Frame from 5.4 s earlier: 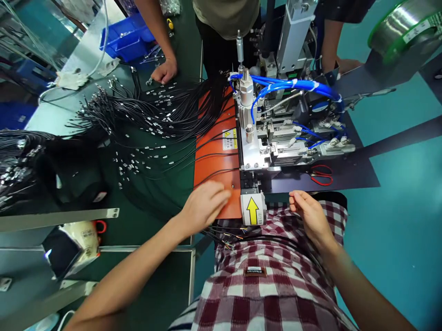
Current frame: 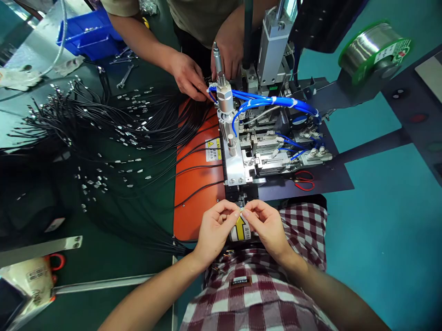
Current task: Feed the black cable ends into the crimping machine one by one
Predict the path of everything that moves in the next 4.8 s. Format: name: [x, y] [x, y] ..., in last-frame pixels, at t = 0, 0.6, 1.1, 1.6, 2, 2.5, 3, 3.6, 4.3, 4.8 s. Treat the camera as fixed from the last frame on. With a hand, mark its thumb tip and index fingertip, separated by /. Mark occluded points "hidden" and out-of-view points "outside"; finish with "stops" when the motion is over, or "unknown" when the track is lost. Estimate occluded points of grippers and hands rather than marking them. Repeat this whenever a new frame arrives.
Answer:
black cable with stripped end: [183, 241] [183, 242] [183, 242] [186, 243] [183, 234] [183, 226] stops
left hand: [241, 211]/[239, 215] [241, 211]/[239, 215] [243, 212]/[241, 217] [244, 214]/[243, 218] [237, 204]/[241, 202] [234, 202]/[241, 197] stops
right hand: [242, 211]/[245, 214] [243, 210]/[246, 214] [243, 211]/[247, 217] [247, 214]/[250, 223] [249, 198]/[253, 203] [247, 192]/[249, 197] [247, 192]/[249, 197] [247, 192]/[250, 198] stops

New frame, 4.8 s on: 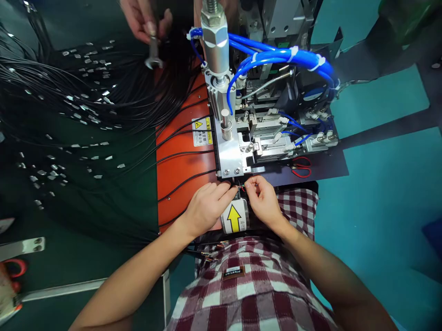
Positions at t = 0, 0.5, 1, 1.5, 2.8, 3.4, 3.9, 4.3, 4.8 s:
black cable with stripped end: [168, 222] [169, 223] [174, 219] [168, 222] [174, 224] [176, 225] [181, 220] [182, 216] [179, 215]
right hand: [247, 182]/[247, 187] [242, 183]/[245, 188] [245, 185]/[245, 189] [243, 183]/[240, 185] [244, 185]/[244, 189] [246, 191]/[244, 195] [245, 185]/[246, 190] stops

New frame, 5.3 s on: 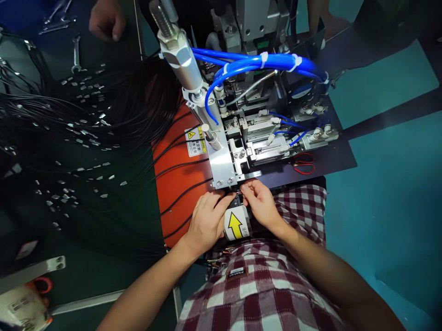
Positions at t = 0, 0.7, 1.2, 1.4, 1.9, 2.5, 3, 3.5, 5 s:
black cable with stripped end: [175, 232] [176, 231] [176, 230] [173, 239] [157, 210] stops
black cable with stripped end: hidden hidden hidden hidden hidden hidden [179, 259] [172, 237] [170, 240]
left hand: [223, 207]/[234, 195] [224, 207]/[234, 195] [227, 207]/[236, 194] [227, 205]/[236, 194] [206, 219]/[211, 199] [203, 199]/[206, 179] [168, 261]/[175, 262] [167, 240]/[173, 233] [238, 223]/[238, 225]
right hand: [242, 184]/[244, 193] [243, 189]/[245, 195] [242, 187]/[244, 194] [242, 187]/[244, 194] [242, 188]/[244, 193] [272, 188]/[267, 191] [271, 196]/[268, 198] [241, 222]/[237, 211] [249, 212]/[250, 217]

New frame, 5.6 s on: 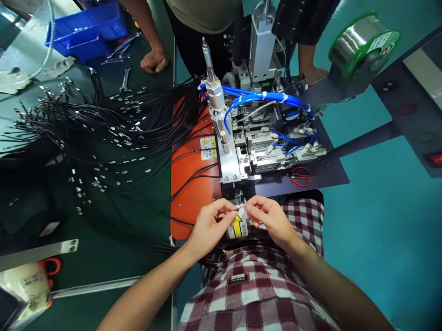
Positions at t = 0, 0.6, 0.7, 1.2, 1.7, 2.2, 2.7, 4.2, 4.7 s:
left hand: [239, 212]/[238, 215] [239, 212]/[236, 214] [239, 211]/[235, 214] [241, 211]/[238, 205] [236, 208]/[234, 212] stops
right hand: [246, 206]/[248, 211] [244, 205]/[245, 209] [244, 206]/[244, 209] [242, 212]/[242, 217] [238, 213]/[239, 220] [238, 209]/[239, 211] stops

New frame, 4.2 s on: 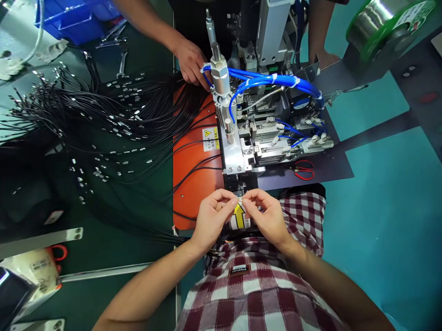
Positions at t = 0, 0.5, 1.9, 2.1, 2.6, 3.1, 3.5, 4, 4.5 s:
black cable with stripped end: [184, 217] [184, 217] [184, 217] [184, 217] [184, 216] [184, 217] [185, 217] [185, 205] [185, 203]
left hand: [239, 198]/[236, 202] [240, 199]/[237, 202] [240, 200]/[237, 203] [240, 200]/[237, 203] [240, 200]/[237, 203] [243, 202]/[238, 203] [242, 201]/[239, 202] [229, 189]/[240, 186] [230, 191]/[240, 185]
right hand: [242, 200]/[243, 203] [242, 200]/[243, 204] [242, 201]/[243, 204] [242, 201]/[242, 205] [244, 202]/[242, 202] [243, 200]/[246, 207] [246, 200]/[249, 206] [248, 181]/[249, 187] [246, 181]/[249, 186]

